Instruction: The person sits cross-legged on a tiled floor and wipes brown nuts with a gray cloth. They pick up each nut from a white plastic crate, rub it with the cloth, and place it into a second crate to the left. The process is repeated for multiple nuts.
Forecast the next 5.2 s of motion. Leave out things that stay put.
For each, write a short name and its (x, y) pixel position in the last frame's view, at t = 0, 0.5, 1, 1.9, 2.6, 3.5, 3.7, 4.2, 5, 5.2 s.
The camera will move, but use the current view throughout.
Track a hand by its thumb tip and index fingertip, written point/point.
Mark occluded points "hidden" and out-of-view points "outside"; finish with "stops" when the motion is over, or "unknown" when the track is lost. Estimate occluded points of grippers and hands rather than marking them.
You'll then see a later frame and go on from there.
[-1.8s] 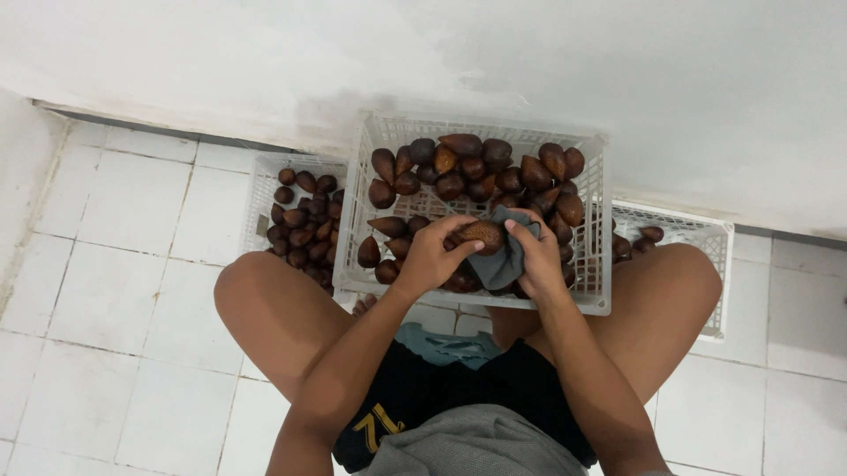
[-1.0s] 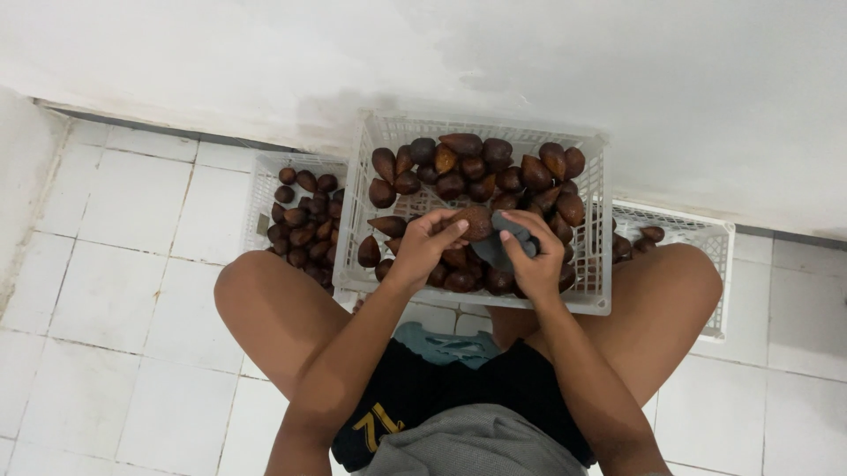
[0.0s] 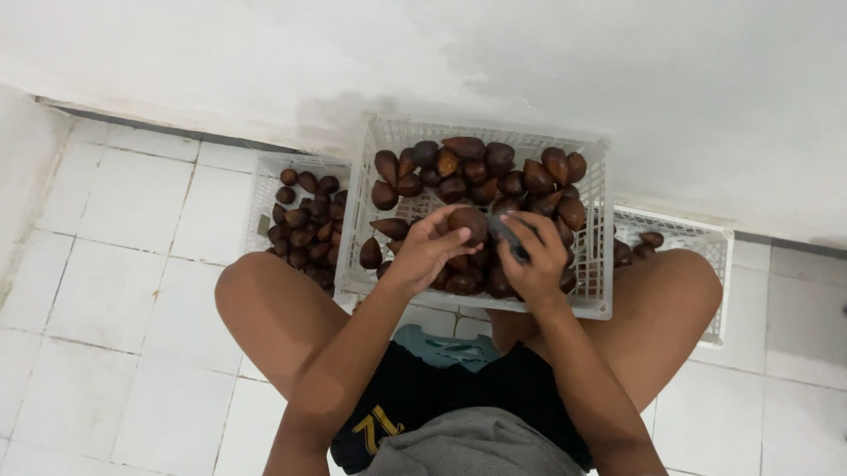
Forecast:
gray cloth: (504, 233) (522, 240) (480, 240) (291, 238) (270, 291) (307, 277) (304, 280) (220, 238) (429, 277) (517, 225)
brown teardrop-shaped nut: (467, 225) (467, 227) (454, 236) (235, 231) (251, 262) hidden hidden hidden hidden hidden
left hand: (472, 232)/(471, 208) (471, 232)/(470, 208) (475, 245)/(471, 224) (234, 244)/(214, 219) (90, 234)/(75, 199) (199, 216)/(180, 198) (200, 217)/(184, 200) (208, 221)/(205, 213) (416, 268)/(412, 248) (403, 234)/(413, 236)
right hand: (506, 226)/(501, 216) (518, 235)/(506, 224) (467, 270)/(470, 234) (288, 196)/(294, 174) (249, 250)/(261, 248) (312, 251)/(312, 256) (306, 252)/(306, 258) (234, 196)/(212, 191) (437, 273)/(429, 253) (515, 214)/(534, 201)

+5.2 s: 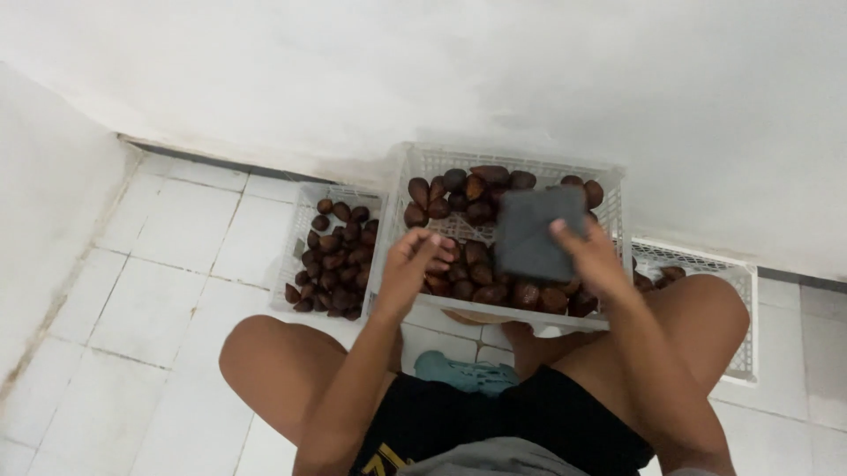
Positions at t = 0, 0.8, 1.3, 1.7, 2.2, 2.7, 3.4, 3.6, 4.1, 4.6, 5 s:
gray cloth: (540, 233) (644, 208) (607, 206) (564, 223) (548, 228) (596, 218) (588, 220) (558, 225) (561, 223) (576, 218) (549, 227)
brown teardrop-shaped nut: hidden hidden (517, 227) (548, 239) (547, 236) (546, 233) (538, 237) (523, 244) (540, 243) (553, 239) (544, 242)
left hand: (437, 238)/(446, 241) (447, 251)/(452, 241) (528, 244)/(511, 212) (561, 253)/(544, 227) (534, 247)/(530, 235) (540, 245)/(531, 220) (525, 235)/(524, 229) (538, 242)/(529, 238) (547, 250)/(533, 228) (568, 256)/(543, 218) (540, 248)/(539, 225)
right hand: (539, 220)/(555, 214) (692, 192)/(672, 187) (627, 218)/(633, 212) (578, 227)/(562, 225) (534, 250)/(549, 207) (628, 213)/(600, 215) (607, 237)/(592, 216) (562, 250)/(561, 205) (561, 238)/(557, 212) (582, 218)/(580, 211) (555, 265)/(556, 209)

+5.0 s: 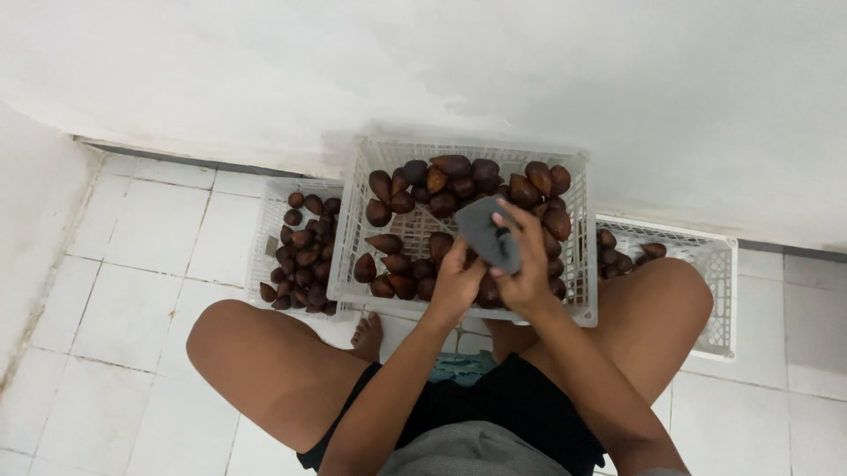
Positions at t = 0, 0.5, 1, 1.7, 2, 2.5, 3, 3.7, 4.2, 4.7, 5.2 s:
gray cloth: (487, 233) (508, 231) (558, 219) (548, 225) (519, 241) (528, 233) (460, 228) (209, 200) (259, 266) (261, 307) (234, 242)
brown teardrop-shaped nut: (492, 243) (483, 246) (476, 232) (490, 240) (498, 264) (471, 249) (445, 255) (178, 212) hidden hidden hidden
left hand: (489, 249)/(489, 223) (475, 242)/(478, 226) (465, 237)/(477, 220) (487, 251)/(485, 226) (513, 277)/(497, 239) (478, 265)/(471, 232) (433, 272)/(433, 244) (173, 236)/(146, 200) (154, 238)/(146, 213) (176, 237)/(163, 214) (204, 234)/(179, 217)
right hand: (492, 274)/(496, 211) (516, 263)/(511, 214) (582, 240)/(565, 220) (562, 238)/(565, 208) (544, 248)/(524, 245) (569, 229)/(539, 217) (475, 218)/(461, 214) (185, 217)/(207, 202) (213, 251)/(256, 248) (218, 263)/(244, 263) (244, 252)/(249, 239)

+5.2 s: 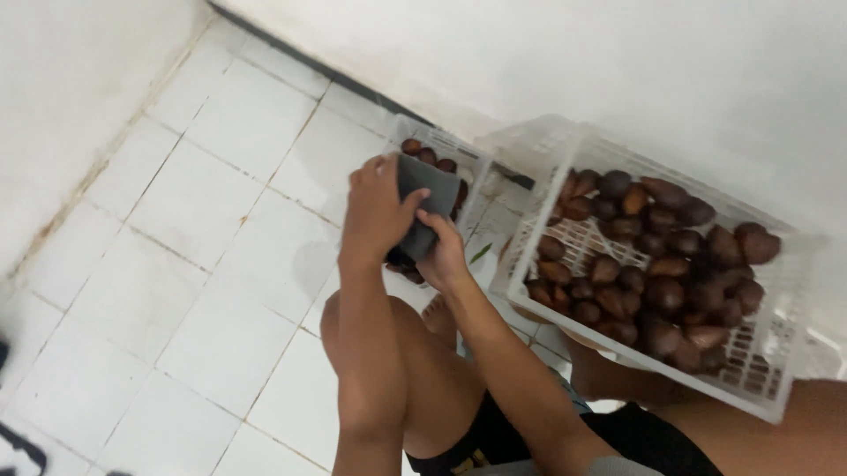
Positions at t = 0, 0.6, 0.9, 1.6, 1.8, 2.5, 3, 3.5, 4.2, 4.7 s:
gray cloth: (426, 201) (633, 298) (791, 272) outside outside (826, 314) outside (846, 322) (769, 310) (805, 324)
brown teardrop-shaped nut: hidden hidden hidden (735, 306) (731, 303) (805, 333) (799, 334) (794, 335) (774, 313) (717, 304)
left hand: (425, 190)/(393, 157) (635, 303)/(617, 261) (665, 278)/(663, 268) (741, 326)/(715, 292) (734, 323)/(719, 289) (806, 341)/(806, 323) (793, 341)/(789, 326) (781, 350)/(790, 300) (759, 324)/(777, 298) (734, 314)/(737, 301)
right hand: (420, 212)/(419, 196) (662, 299)/(672, 267) (824, 280)/(819, 265) outside outside outside/(803, 305) outside outside (832, 289)/(755, 277) (800, 350)/(799, 293)

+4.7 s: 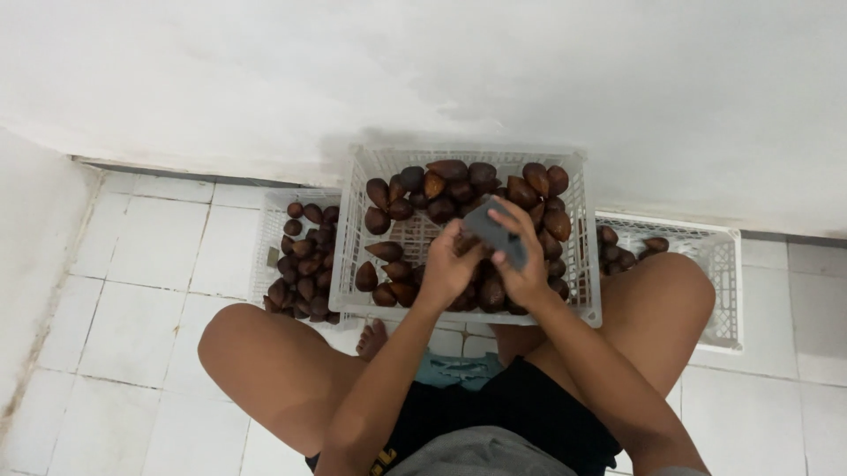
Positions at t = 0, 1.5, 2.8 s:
gray cloth: (496, 231) (474, 242) (466, 244)
brown teardrop-shaped nut: (467, 241) (451, 242) (455, 260)
left hand: (484, 243)/(485, 231) (444, 242)/(449, 231) (451, 247)/(457, 246)
right hand: (494, 255)/(489, 209) (479, 234)/(465, 216) (461, 268)/(461, 217)

